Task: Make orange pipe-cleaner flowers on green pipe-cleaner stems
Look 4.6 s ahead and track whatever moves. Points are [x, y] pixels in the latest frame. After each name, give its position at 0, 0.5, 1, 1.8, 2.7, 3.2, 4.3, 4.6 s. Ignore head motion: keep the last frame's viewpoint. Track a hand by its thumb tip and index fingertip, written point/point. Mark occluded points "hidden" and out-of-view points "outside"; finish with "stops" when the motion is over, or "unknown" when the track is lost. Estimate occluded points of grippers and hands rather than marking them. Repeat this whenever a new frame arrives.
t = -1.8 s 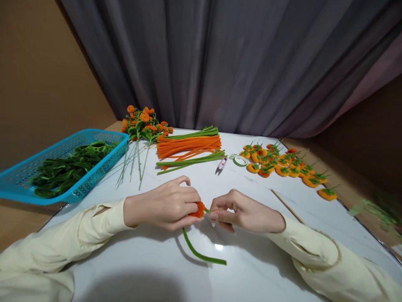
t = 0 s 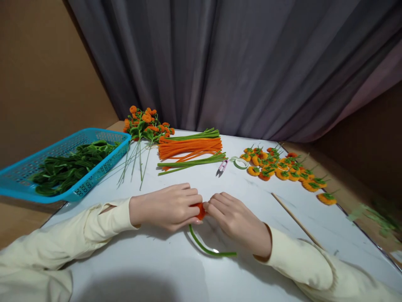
orange pipe-cleaner flower with green stem: [200, 211] [199, 215] [199, 222] [204, 204] [206, 194] [205, 193] [203, 193] [198, 200]
right hand: [208, 210]/[207, 216] [207, 215]/[209, 223] [200, 223]/[206, 227] [202, 212]/[198, 203] [210, 200]/[206, 189] [208, 198]/[206, 188] [213, 197]/[207, 195] [209, 202]/[203, 200]

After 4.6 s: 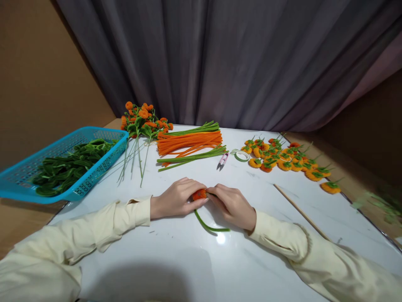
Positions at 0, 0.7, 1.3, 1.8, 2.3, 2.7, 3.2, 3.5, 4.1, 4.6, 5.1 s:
orange pipe-cleaner flower with green stem: [200, 195] [198, 198] [198, 196] [196, 197] [201, 190] [203, 186] [200, 189] [203, 194] [203, 196] [203, 196] [201, 194]
left hand: [206, 202]/[209, 191] [199, 197]/[206, 196] [197, 194]/[202, 194] [197, 195]/[201, 195] [197, 189]/[208, 185] [202, 184]/[206, 174] [205, 188]/[210, 190] [207, 192]/[212, 196] [205, 199]/[211, 202] [202, 198]/[215, 191] [200, 195]/[211, 191]
right hand: [212, 196]/[206, 195] [214, 197]/[210, 200] [214, 197]/[211, 203] [214, 196]/[215, 204] [207, 193]/[211, 202] [212, 196]/[210, 201] [209, 199]/[207, 200] [213, 200]/[212, 201] [210, 197]/[213, 200] [212, 198]/[207, 201] [211, 200]/[206, 204]

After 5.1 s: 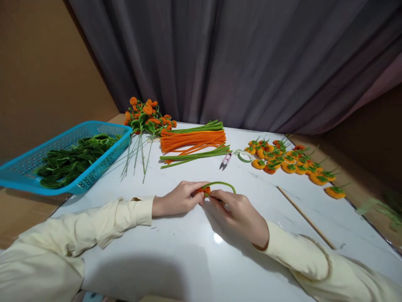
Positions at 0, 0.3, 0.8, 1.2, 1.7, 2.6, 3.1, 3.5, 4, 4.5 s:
orange pipe-cleaner flower with green stem: [203, 192] [202, 193] [202, 192] [203, 193] [203, 194] [203, 194] [206, 187] [205, 182] [207, 188] [206, 204]
left hand: [203, 194]/[214, 190] [204, 198]/[213, 194] [202, 195]/[214, 187] [201, 194]/[212, 183] [200, 194]/[212, 186] [203, 197]/[212, 190] [208, 189]/[210, 185] [206, 182]/[209, 178] [207, 187]/[214, 183] [213, 198]/[215, 202]
right hand: [213, 199]/[208, 203] [215, 197]/[208, 200] [209, 200]/[209, 198] [205, 201]/[201, 204] [207, 208]/[206, 217] [205, 200]/[208, 212] [215, 194]/[216, 213] [252, 236]/[248, 249] [224, 194]/[220, 181] [223, 206]/[212, 204]

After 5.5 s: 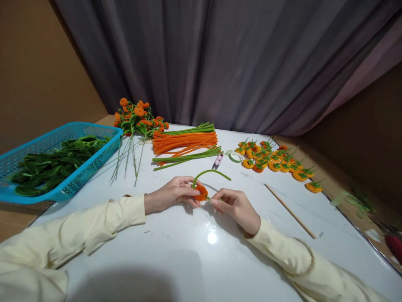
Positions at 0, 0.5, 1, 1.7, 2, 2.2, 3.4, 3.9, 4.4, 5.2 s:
orange pipe-cleaner flower with green stem: [200, 193] [200, 194] [202, 195] [201, 201] [201, 199] [201, 197] [204, 196] [206, 203] [207, 201] [203, 208]
left hand: [203, 193]/[203, 188] [206, 198]/[206, 193] [204, 195]/[207, 193] [203, 199]/[208, 203] [201, 198]/[204, 195] [203, 197]/[206, 198] [203, 194]/[207, 186] [206, 198]/[210, 184] [204, 188]/[207, 178] [214, 199]/[212, 202]
right hand: [209, 199]/[213, 207] [211, 203]/[205, 201] [214, 202]/[207, 205] [215, 201]/[209, 196] [213, 199]/[205, 197] [214, 197]/[208, 198] [214, 196]/[209, 194] [206, 201]/[203, 200] [209, 202]/[208, 199] [206, 203]/[207, 201]

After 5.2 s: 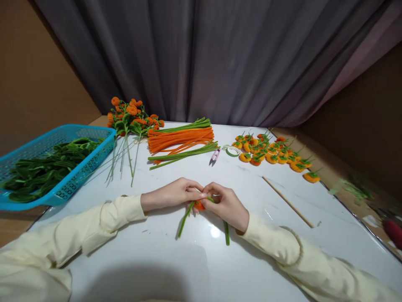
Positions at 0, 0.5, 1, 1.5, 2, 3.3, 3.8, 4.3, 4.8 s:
orange pipe-cleaner flower with green stem: [200, 204] [207, 195] [204, 197] [201, 203] [196, 201] [200, 204] [200, 200] stops
left hand: [209, 195]/[209, 197] [202, 195]/[195, 200] [197, 198]/[194, 200] [203, 197]/[204, 195] [201, 198]/[202, 201] [206, 199]/[202, 205] [205, 193]/[203, 195] stops
right hand: [203, 200]/[204, 197] [205, 194]/[206, 192] [204, 195]/[203, 195] [200, 199]/[201, 196] [207, 197]/[210, 200] [201, 202]/[204, 209] [203, 207]/[205, 197] [215, 199]/[205, 199] [213, 197]/[206, 195]

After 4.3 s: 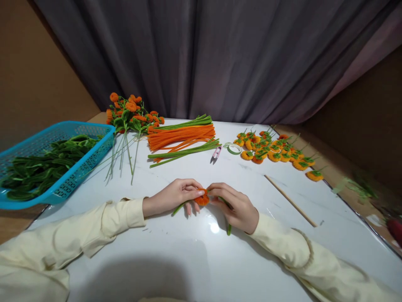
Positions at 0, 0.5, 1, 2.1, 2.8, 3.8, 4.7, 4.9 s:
orange pipe-cleaner flower with green stem: [202, 197] [202, 197] [204, 201] [206, 196] [202, 206] [203, 186] [205, 190] [207, 189]
left hand: [207, 191]/[205, 195] [207, 194]/[207, 194] [210, 200]/[209, 201] [208, 209]/[210, 192] [207, 198]/[212, 207] [201, 180]/[205, 182] [207, 178]/[211, 197] [208, 182]/[214, 189]
right hand: [216, 199]/[207, 199] [215, 197]/[207, 195] [216, 197]/[208, 202] [218, 195]/[219, 206] [215, 199]/[210, 206] [205, 211]/[208, 209] [212, 195]/[211, 204] [213, 192]/[209, 201]

